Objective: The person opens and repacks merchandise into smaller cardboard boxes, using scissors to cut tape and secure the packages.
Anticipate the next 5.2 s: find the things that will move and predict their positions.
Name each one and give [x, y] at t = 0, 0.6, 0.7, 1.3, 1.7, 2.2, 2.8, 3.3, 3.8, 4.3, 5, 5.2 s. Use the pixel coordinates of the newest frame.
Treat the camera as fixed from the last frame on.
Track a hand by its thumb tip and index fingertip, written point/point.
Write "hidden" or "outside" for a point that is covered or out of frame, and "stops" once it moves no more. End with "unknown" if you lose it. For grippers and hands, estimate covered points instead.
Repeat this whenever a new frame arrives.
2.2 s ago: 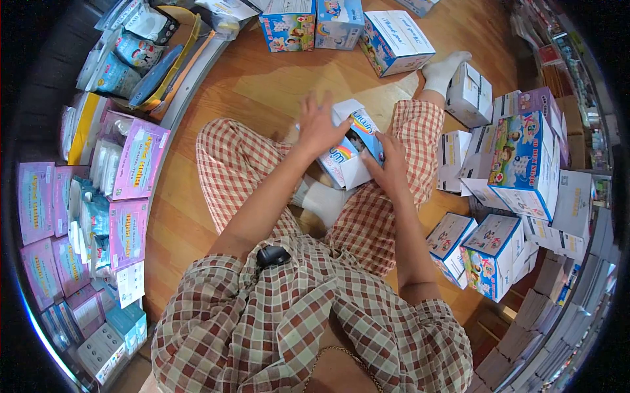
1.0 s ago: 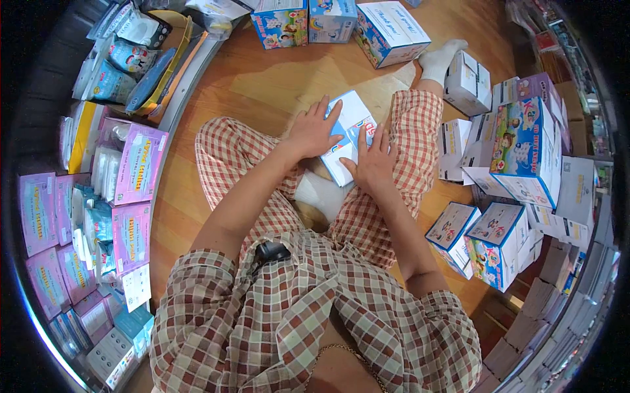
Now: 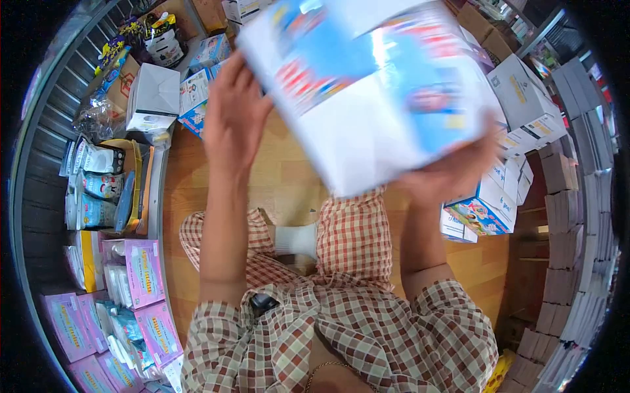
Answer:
light blue Unimo cardboard box: [369, 88] [500, 79] [493, 79] stops
blue and white "Thank you" cardboard box: [288, 76] [288, 76] [288, 76] [285, 71] [286, 139] [248, 144] [253, 172] stops
red-handled scissors: hidden [316, 174] [316, 174] [316, 174] [316, 174] [316, 174] [329, 196] [314, 134] [298, 178] [309, 179] [249, 142] [242, 135]
left hand: [215, 84]/[253, 50] [377, 160]/[391, 132] [305, 160]/[307, 140] [209, 199]/[201, 198] [210, 178]/[213, 178] [246, 162]/[222, 139] [259, 213]/[256, 181] [256, 203]/[244, 187] [268, 184]/[280, 179] [266, 188]/[270, 183] [248, 186]/[219, 177] [248, 186]/[218, 178]
right hand: [397, 165]/[487, 114] [543, 128]/[565, 135] [520, 125]/[537, 120] [285, 106]/[292, 82] [303, 138]/[309, 123] [286, 169]/[287, 156] [317, 162]/[321, 158] [329, 142]/[334, 142] [329, 179]/[329, 178] [311, 173]/[302, 180] [245, 137]/[247, 146] [237, 130]/[241, 139]

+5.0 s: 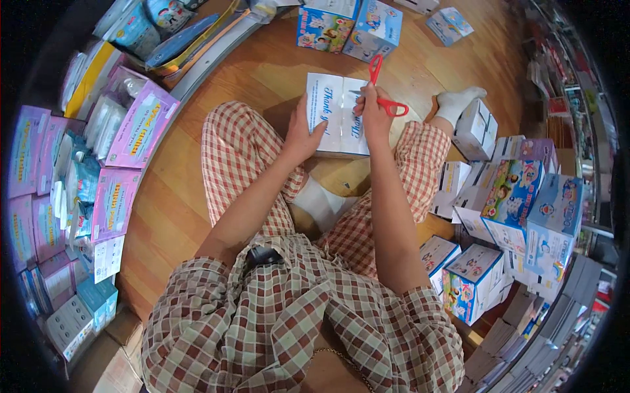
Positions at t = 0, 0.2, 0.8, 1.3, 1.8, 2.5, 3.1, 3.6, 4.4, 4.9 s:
blue and white "Thank you" cardboard box: [338, 116] [338, 116] [336, 114] [337, 112] [338, 112] [340, 115] [351, 123] [344, 132] [348, 121] [348, 122]
red-handled scissors: [375, 95] [369, 82] [360, 80] [357, 91] [359, 109] [355, 156] [358, 173] [434, 180] [409, 129] [409, 131]
left hand: [324, 124]/[304, 93] [323, 124]/[302, 93] [323, 125]/[302, 94] [323, 125]/[301, 95] [324, 125]/[302, 95] [324, 124]/[304, 95] [331, 127]/[315, 95] [349, 110]/[356, 87] [332, 143]/[336, 107] [335, 142]/[336, 107]
right hand: [369, 86]/[359, 93] [363, 72]/[354, 80] [350, 74]/[350, 86] [348, 84]/[348, 94] [348, 102]/[347, 112] [344, 147]/[347, 156] [344, 170]/[346, 179] [437, 170]/[422, 165] [409, 120]/[394, 119] [409, 122]/[395, 123]

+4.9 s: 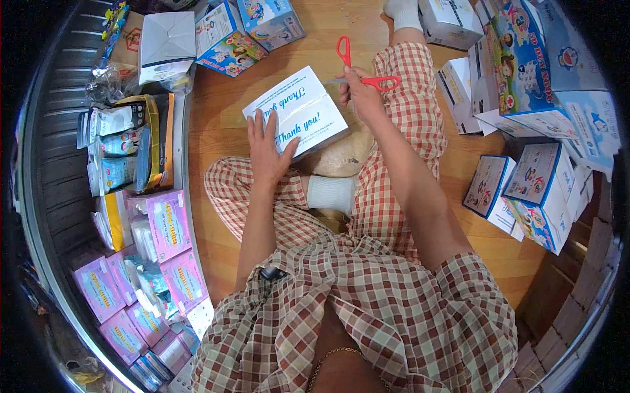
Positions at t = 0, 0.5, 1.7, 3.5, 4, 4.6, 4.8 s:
red-handled scissors: [355, 76] [366, 88] [358, 78] [364, 81] [366, 82] [370, 88] [373, 88]
right hand: [347, 68]/[338, 78] [354, 82]/[348, 92] [353, 70]/[341, 79] [361, 70]/[346, 79] [361, 71]/[347, 80] [362, 80]/[352, 91] [366, 81]/[353, 90]

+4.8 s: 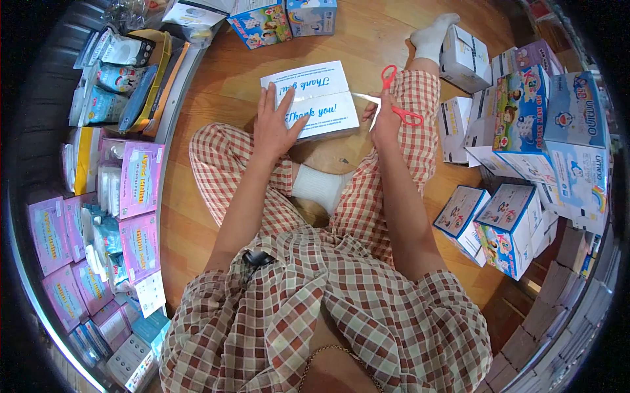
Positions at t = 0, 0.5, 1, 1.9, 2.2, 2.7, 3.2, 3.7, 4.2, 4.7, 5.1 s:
blue and white "Thank you" cardboard box: [309, 101] [308, 101] [311, 103] [305, 88] [312, 105] [334, 131] [331, 128] stops
red-handled scissors: [389, 100] [388, 99] [394, 107] [359, 122] [409, 96] [405, 114] [399, 127] [395, 134] [393, 157] [405, 153] [401, 160]
left hand: [305, 118]/[293, 89] [306, 117]/[292, 89] [305, 119]/[293, 89] [283, 79]/[277, 61] [316, 85]/[302, 61] [329, 99]/[329, 86] [337, 99]/[335, 91] [347, 99]/[341, 93] stops
right hand: [385, 91]/[370, 96] [386, 89]/[371, 94] [389, 96]/[378, 105] [368, 109]/[347, 116] [406, 88]/[386, 88] [393, 104]/[386, 110] [388, 114]/[378, 123] [385, 121]/[382, 129] [384, 145]/[382, 150] [392, 140]/[385, 147] [388, 145]/[380, 152]

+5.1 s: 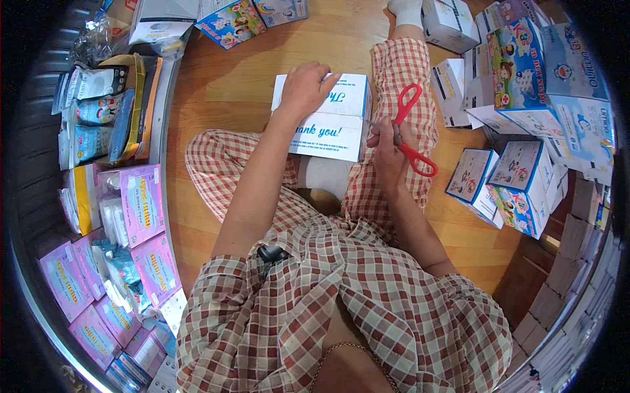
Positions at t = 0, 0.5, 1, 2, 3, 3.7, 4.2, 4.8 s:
blue and white "Thank you" cardboard box: [321, 116] [321, 116] [321, 116] [290, 97] [291, 98] [287, 97] [297, 85] [313, 83]
red-handled scissors: [402, 133] [403, 134] [403, 143] [423, 152] [268, 133] [308, 131] [296, 153] [353, 77]
left hand: [338, 77]/[327, 77] [338, 77]/[326, 77] [339, 77]/[326, 77] [282, 61]/[269, 71] [273, 98]/[254, 85] [290, 109]/[259, 70] [244, 97]/[247, 86] [265, 113]/[264, 102]
right hand: [386, 119]/[378, 128] [388, 120]/[379, 126] [387, 127]/[379, 131] [406, 136]/[392, 139] [276, 118]/[273, 115] [306, 132]/[296, 119] [312, 148]/[300, 135] [366, 89]/[365, 73]

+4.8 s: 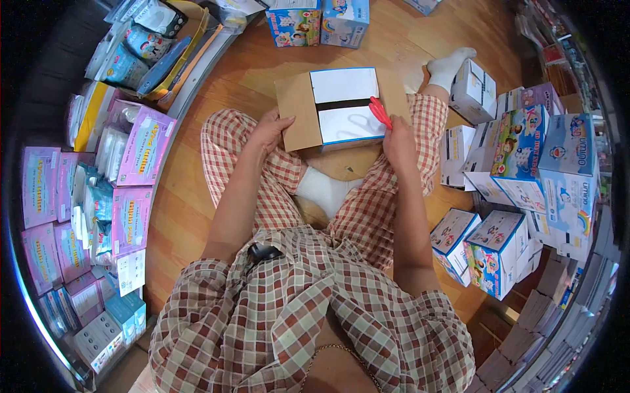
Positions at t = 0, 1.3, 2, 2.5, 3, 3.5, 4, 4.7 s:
red-handled scissors: [382, 115] [408, 112] [405, 113] [423, 116] [429, 124] [426, 127] [425, 125] [431, 134]
bunch of light blue mask packets: [121, 67] [121, 67] [121, 67] [121, 67] [121, 67] [120, 66] [124, 67] [194, 3]
left hand: [295, 117]/[296, 107] [340, 127]/[341, 93] [327, 193]/[335, 168] [278, 151]/[269, 119] [141, 88]/[131, 76] [119, 56]/[107, 44] [117, 53]/[115, 46] outside
right hand: [390, 130]/[393, 116] [396, 123]/[392, 122] [394, 124]/[390, 123] [407, 120]/[398, 118] [414, 123]/[405, 122] [413, 127]/[403, 127] [412, 127]/[401, 126] [416, 132]/[407, 130]

